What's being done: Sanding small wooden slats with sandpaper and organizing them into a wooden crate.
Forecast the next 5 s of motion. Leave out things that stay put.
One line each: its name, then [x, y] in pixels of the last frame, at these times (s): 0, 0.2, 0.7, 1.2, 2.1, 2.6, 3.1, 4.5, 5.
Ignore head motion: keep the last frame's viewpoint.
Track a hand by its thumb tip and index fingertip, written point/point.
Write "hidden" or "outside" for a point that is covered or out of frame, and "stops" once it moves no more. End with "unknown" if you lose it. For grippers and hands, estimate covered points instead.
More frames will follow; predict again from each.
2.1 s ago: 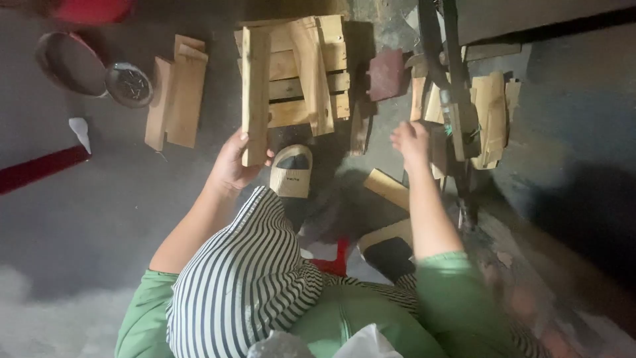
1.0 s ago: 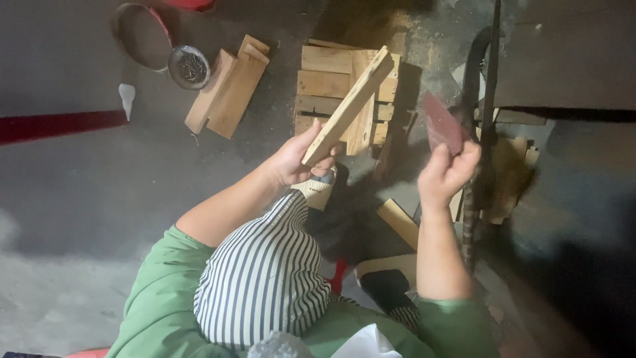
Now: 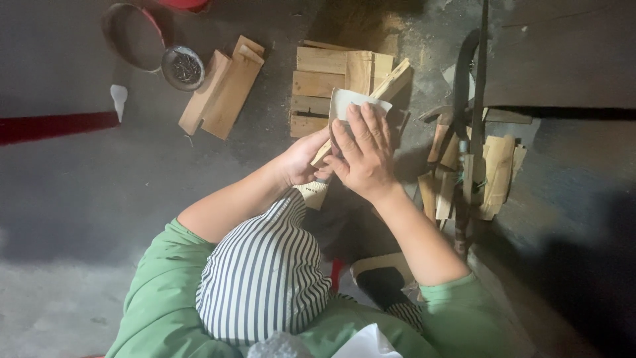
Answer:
pale narrow wooden slat: [362, 112] [361, 114] [361, 116] [357, 114] [351, 117] [360, 108] [364, 109] [328, 113] [333, 105]
maroon sandpaper sheet with white back: [358, 113] [357, 115] [356, 116] [407, 106] [457, 64] [428, 94] [360, 113] [429, 33] [429, 36]
left hand: [333, 119]/[333, 151] [335, 120]/[334, 151] [332, 126]/[334, 153] [330, 122]/[351, 124] [332, 135]/[342, 108] [338, 132]/[352, 115] [334, 139]/[346, 122] [309, 132]/[319, 126] [305, 119]/[326, 113]
right hand: [322, 159]/[332, 122] [325, 159]/[332, 122] [326, 157]/[329, 124] [406, 128]/[407, 99] [461, 76]/[457, 45] [422, 111]/[427, 88] [382, 153]/[353, 125] [426, 71]/[422, 60] [435, 48]/[438, 43]

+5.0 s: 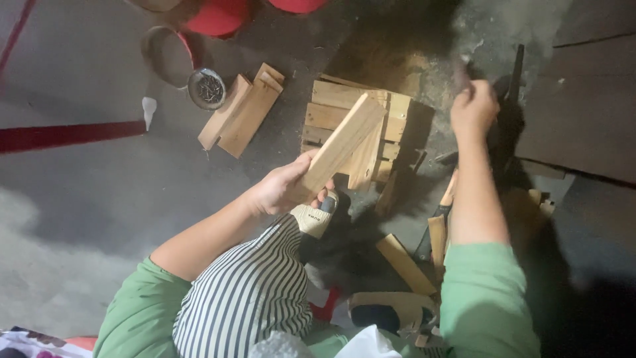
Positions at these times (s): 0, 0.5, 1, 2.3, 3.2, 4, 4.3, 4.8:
pale narrow wooden slat: [340, 147] [347, 156] [354, 138] [349, 156] [356, 165] [357, 163] [359, 160] [363, 166]
maroon sandpaper sheet with white back: [462, 77] [379, 141] [350, 141] [407, 139] [464, 150] [458, 157] [427, 157] [383, 149]
left hand: [309, 158]/[333, 153] [334, 165]/[352, 154] [334, 146]/[345, 133] [335, 154]/[333, 180] [333, 158]/[344, 184] [335, 157]/[347, 183] [336, 157]/[350, 181] [345, 171]/[350, 187]
right hand: [466, 90]/[471, 85] [372, 160]/[378, 158] [345, 164]/[340, 146] [403, 151]/[412, 125] [463, 159]/[471, 155] [463, 166]/[468, 164] [421, 166]/[427, 138] [365, 165]/[372, 136]

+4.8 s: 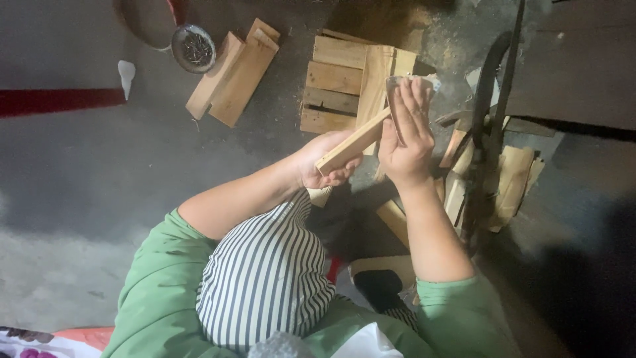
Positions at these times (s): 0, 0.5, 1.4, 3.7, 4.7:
pale narrow wooden slat: [376, 127] [376, 127] [376, 128] [366, 142] [374, 114]
maroon sandpaper sheet with white back: [405, 102] [405, 103] [432, 99] [481, 91] [447, 143]
left hand: [357, 133]/[362, 150] [360, 132]/[361, 148] [357, 140]/[362, 148] [351, 141]/[362, 123] [359, 127]/[376, 106]
right hand: [386, 121]/[394, 89] [386, 122]/[393, 90] [414, 109]/[415, 78] [468, 95]/[462, 95] [477, 132]/[463, 127]

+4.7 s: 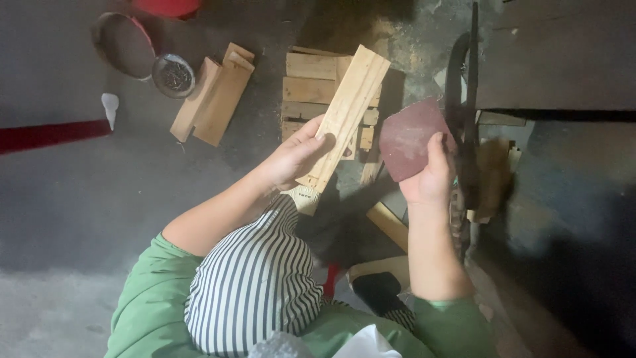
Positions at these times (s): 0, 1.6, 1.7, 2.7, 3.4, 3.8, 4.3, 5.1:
pale narrow wooden slat: [344, 118] [344, 136] [347, 127] [340, 113] [347, 110] [343, 105] [345, 111] [350, 124]
maroon sandpaper sheet with white back: [414, 138] [493, 93] [471, 110] [400, 137] [412, 143] [407, 143] [400, 143] [412, 146]
left hand: [331, 132]/[345, 111] [332, 146]/[346, 125] [332, 145]/[345, 120] [313, 129]/[335, 110] [334, 145]/[330, 98] [323, 133]/[328, 102] [325, 137]/[331, 106] [336, 139]/[350, 122]
right hand: [440, 125]/[427, 122] [483, 99]/[486, 95] [484, 110]/[484, 118] [432, 127]/[418, 108] [440, 138]/[428, 116] [433, 138]/[422, 115] [425, 134]/[413, 113] [432, 143]/[428, 127]

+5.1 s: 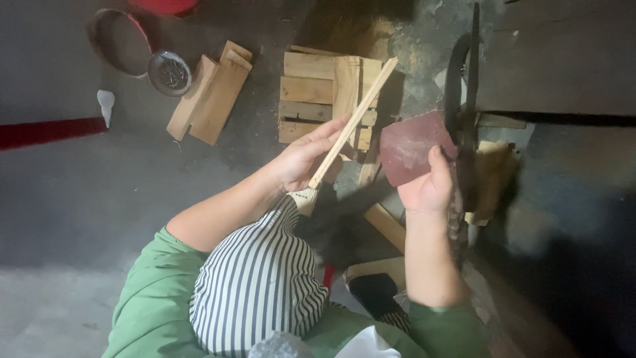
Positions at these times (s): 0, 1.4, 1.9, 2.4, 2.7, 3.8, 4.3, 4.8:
pale narrow wooden slat: [353, 123] [358, 131] [353, 139] [357, 157] [351, 111] [349, 115] [344, 110] [330, 99]
maroon sandpaper sheet with white back: [415, 147] [313, 150] [312, 162] [461, 108] [439, 151] [403, 165] [407, 162] [407, 152]
left hand: [338, 139]/[352, 121] [339, 140]/[344, 154] [334, 148]/[337, 155] [330, 153]/[346, 145] [329, 136]/[340, 120] [323, 137]/[339, 122] [320, 132]/[335, 116] [312, 118]/[325, 104]
right hand: [436, 144]/[432, 128] [340, 141]/[345, 130] [349, 146]/[343, 132] [454, 122]/[468, 104] [467, 139]/[468, 136] [422, 146]/[421, 153] [422, 149]/[422, 152] [417, 146]/[420, 146]

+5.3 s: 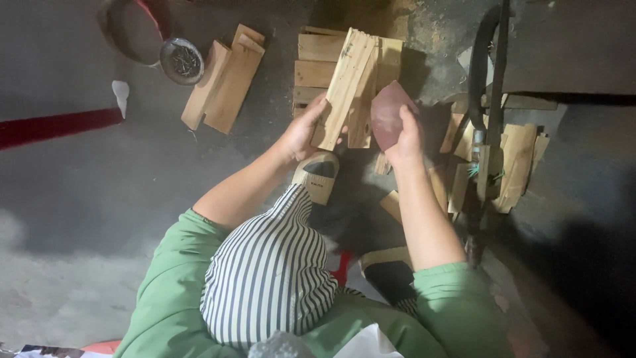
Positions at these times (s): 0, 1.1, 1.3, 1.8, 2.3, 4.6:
pale narrow wooden slat: [344, 89] [323, 82] [316, 80] [317, 78] [336, 77] [223, 72]
maroon sandpaper sheet with white back: [392, 115] [419, 68] [425, 55] stops
wider tan wooden slat: [366, 95] [366, 95] [366, 95] [373, 74] [350, 74] [401, 107]
left hand: [329, 99]/[336, 91] [308, 99]/[315, 96] [304, 97]/[309, 90] [305, 96]/[310, 85] [318, 98]/[328, 83] [223, 90]/[218, 84]
right hand: [401, 102]/[400, 103] [446, 81]/[430, 86] [362, 110]/[381, 101] [356, 103]/[393, 91] [360, 107]/[372, 93] [392, 123]/[398, 120]

